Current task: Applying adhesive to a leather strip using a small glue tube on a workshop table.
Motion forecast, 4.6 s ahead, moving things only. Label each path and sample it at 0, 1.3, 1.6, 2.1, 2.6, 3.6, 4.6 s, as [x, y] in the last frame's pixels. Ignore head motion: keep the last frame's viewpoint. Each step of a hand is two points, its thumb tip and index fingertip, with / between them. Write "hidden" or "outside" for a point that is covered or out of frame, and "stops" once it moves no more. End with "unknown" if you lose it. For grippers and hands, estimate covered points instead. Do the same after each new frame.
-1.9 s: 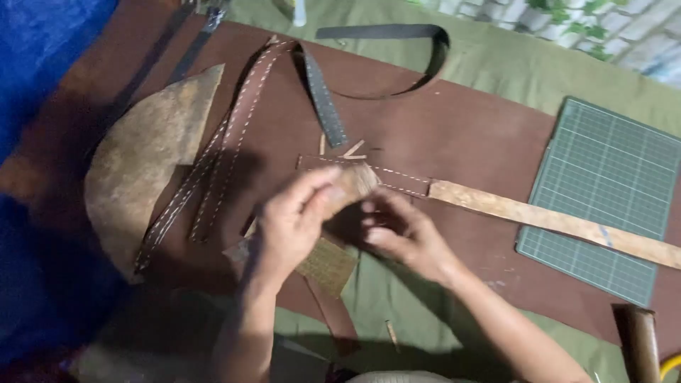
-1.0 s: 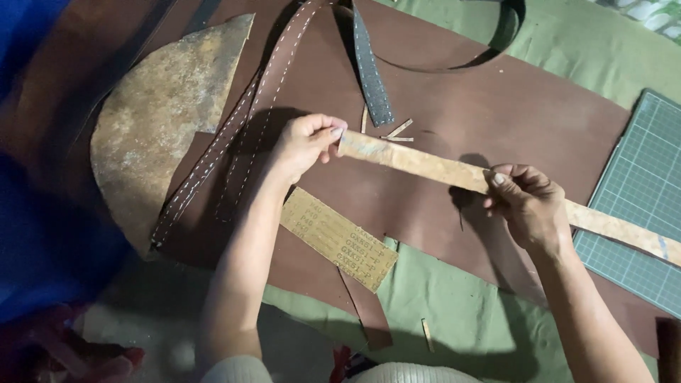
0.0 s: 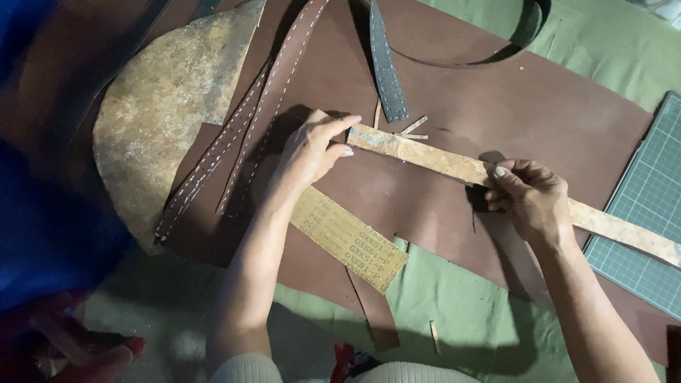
short tan leather strip: [424, 155] [427, 156] [424, 155] [423, 156] [411, 154] [400, 148] [396, 148]
left hand: [346, 150]/[356, 117] [357, 147]/[365, 123] [356, 147]/[364, 123] [354, 146]/[364, 125] [353, 148]/[365, 126] [468, 172]/[480, 164] [459, 174]/[468, 168]
right hand: [497, 170]/[498, 169] [517, 185]/[522, 165] [495, 184]/[495, 167] [489, 189]/[491, 163] [463, 187]/[467, 161] [459, 190]/[469, 162] [485, 188]/[501, 173]

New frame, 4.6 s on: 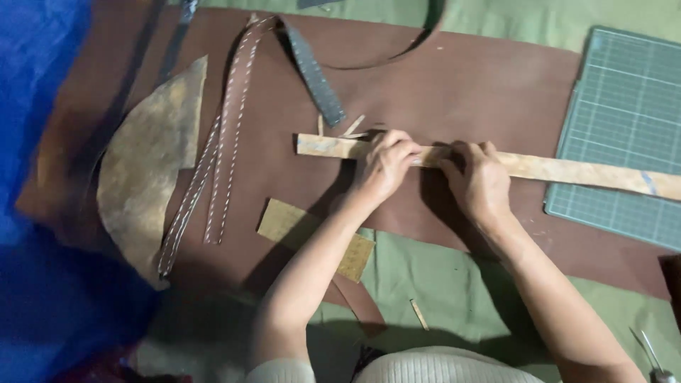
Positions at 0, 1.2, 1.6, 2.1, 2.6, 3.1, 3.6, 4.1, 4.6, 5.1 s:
short tan leather strip: [351, 149] [365, 151] [366, 151] [370, 151] [371, 150] [372, 150] [370, 150] [369, 149] [378, 161] [432, 175]
left hand: [415, 158]/[419, 151] [432, 169]/[430, 158] [427, 163]/[431, 155] [428, 165]/[430, 160] [433, 169]/[432, 163] [432, 165]/[433, 161] [432, 163]/[434, 158] [433, 168]/[434, 157] [431, 171]/[430, 161] [461, 177]/[461, 173]
right hand: [443, 165]/[454, 148] [460, 174]/[455, 167] [457, 184]/[452, 170] [460, 183]/[451, 167] [462, 183]/[451, 164] [459, 177]/[451, 165] [461, 158]/[455, 159] [447, 155]/[442, 156] [452, 166]/[447, 166] [523, 207]/[523, 195]

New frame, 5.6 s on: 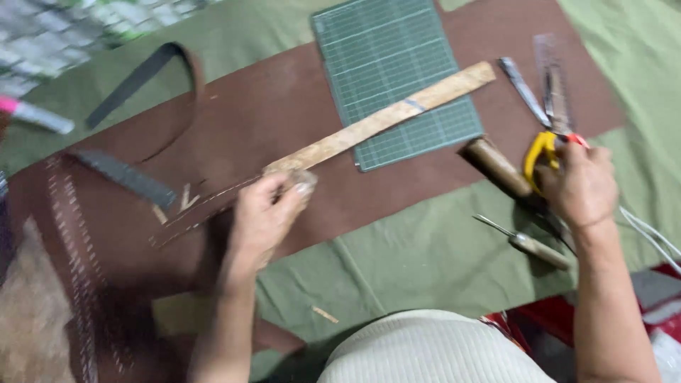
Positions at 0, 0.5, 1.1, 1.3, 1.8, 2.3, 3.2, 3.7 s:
short tan leather strip: [279, 213] [275, 228] [270, 237] [278, 232] [297, 221] [298, 221] [303, 230] [307, 233]
scissors with yellow and red handles: [558, 133] [590, 173] [396, 238] [387, 238] [380, 239] [379, 239] [381, 248] [383, 252]
left hand: [306, 187]/[310, 185] [293, 194]/[282, 212] [292, 196]/[295, 194] [303, 203]/[292, 174] [324, 210]/[311, 187] [326, 214]/[305, 165] [335, 226]/[313, 165] [340, 225]/[313, 164]
right hand: [542, 170]/[558, 146] [581, 163]/[583, 156] [395, 286]/[390, 226] [390, 294]/[380, 231] [382, 290]/[370, 229] [384, 272]/[372, 230] [381, 281]/[375, 242] [377, 277]/[370, 251]

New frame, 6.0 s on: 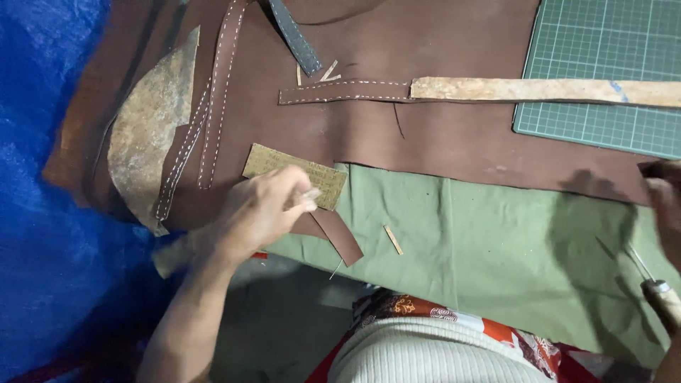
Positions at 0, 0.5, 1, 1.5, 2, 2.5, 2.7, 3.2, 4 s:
short tan leather strip: [208, 243] [330, 204] [368, 121] [339, 87] [337, 66] [327, 76] [329, 77] [339, 83] [347, 86]
left hand: [312, 207]/[308, 186] [416, 208]/[444, 149] [309, 124]/[311, 121] [296, 87]/[299, 83] [274, 80]/[275, 70] [279, 109]/[278, 79] [280, 110]/[277, 77] [284, 106]/[283, 84] [323, 99]/[329, 77]
right hand: [636, 182]/[644, 168] [419, 213]/[409, 209] [435, 120]/[438, 131] [361, 105]/[342, 70] [332, 86]/[319, 64] [324, 92]/[311, 72] [325, 94]/[313, 74] [327, 99]/[313, 79] [328, 100]/[327, 89]

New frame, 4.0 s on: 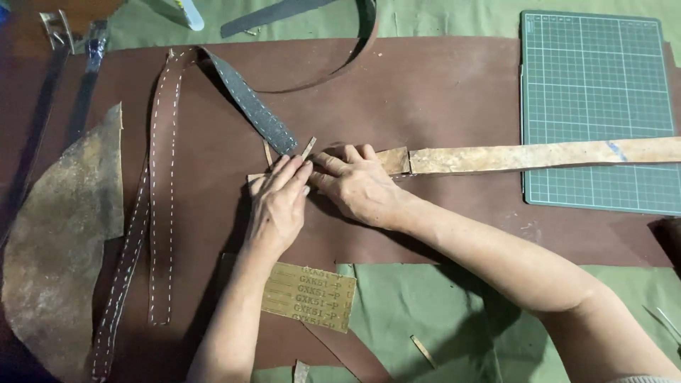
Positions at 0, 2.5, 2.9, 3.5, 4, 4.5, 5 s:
short tan leather strip: [335, 170] [319, 160] [306, 158] [321, 181] [340, 190] [351, 199] [350, 197]
long tan leather strip: [553, 155] hidden [515, 136] [562, 160] [569, 167] [602, 186] [606, 192]
brown stitched leather strap: hidden [345, 165] [333, 162] [345, 185] [354, 195] [403, 200] [313, 205]
left hand: [306, 186]/[311, 162] [259, 178]/[235, 179] [258, 176]/[227, 173] [258, 194]/[241, 192] [283, 199]/[262, 187] [416, 210]/[404, 166] [424, 214]/[415, 176]

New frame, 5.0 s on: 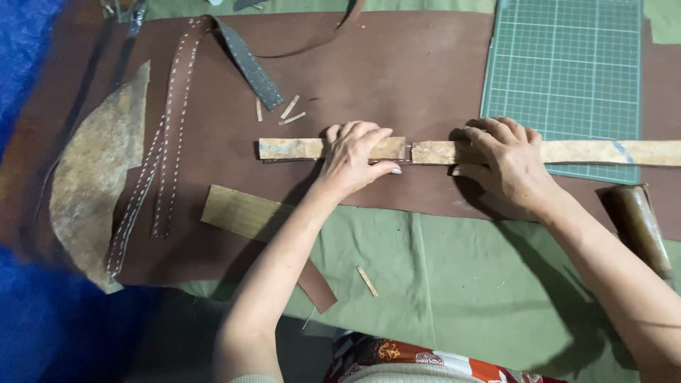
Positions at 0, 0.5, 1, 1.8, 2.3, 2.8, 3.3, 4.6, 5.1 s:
short tan leather strip: [330, 149] [329, 148] [331, 148] [328, 151] [328, 151] [345, 153] stops
long tan leather strip: [559, 151] [569, 150] [566, 151] [566, 151] [569, 149] [536, 153] [525, 154] [542, 153] [562, 152]
left hand: [397, 171]/[390, 134] [391, 166]/[391, 135] [394, 168]/[394, 139] [392, 171]/[391, 142] [395, 170]/[394, 142] [307, 123]/[301, 111] [276, 151]/[275, 144] [338, 162]/[343, 149] [337, 160]/[342, 149]
right hand: [457, 172]/[459, 131] [455, 170]/[457, 137] [451, 169]/[454, 139] [435, 172]/[445, 137] [401, 194]/[401, 144] [403, 196]/[400, 150] [405, 194]/[401, 151] [403, 195]/[401, 149] [399, 194]/[400, 149]

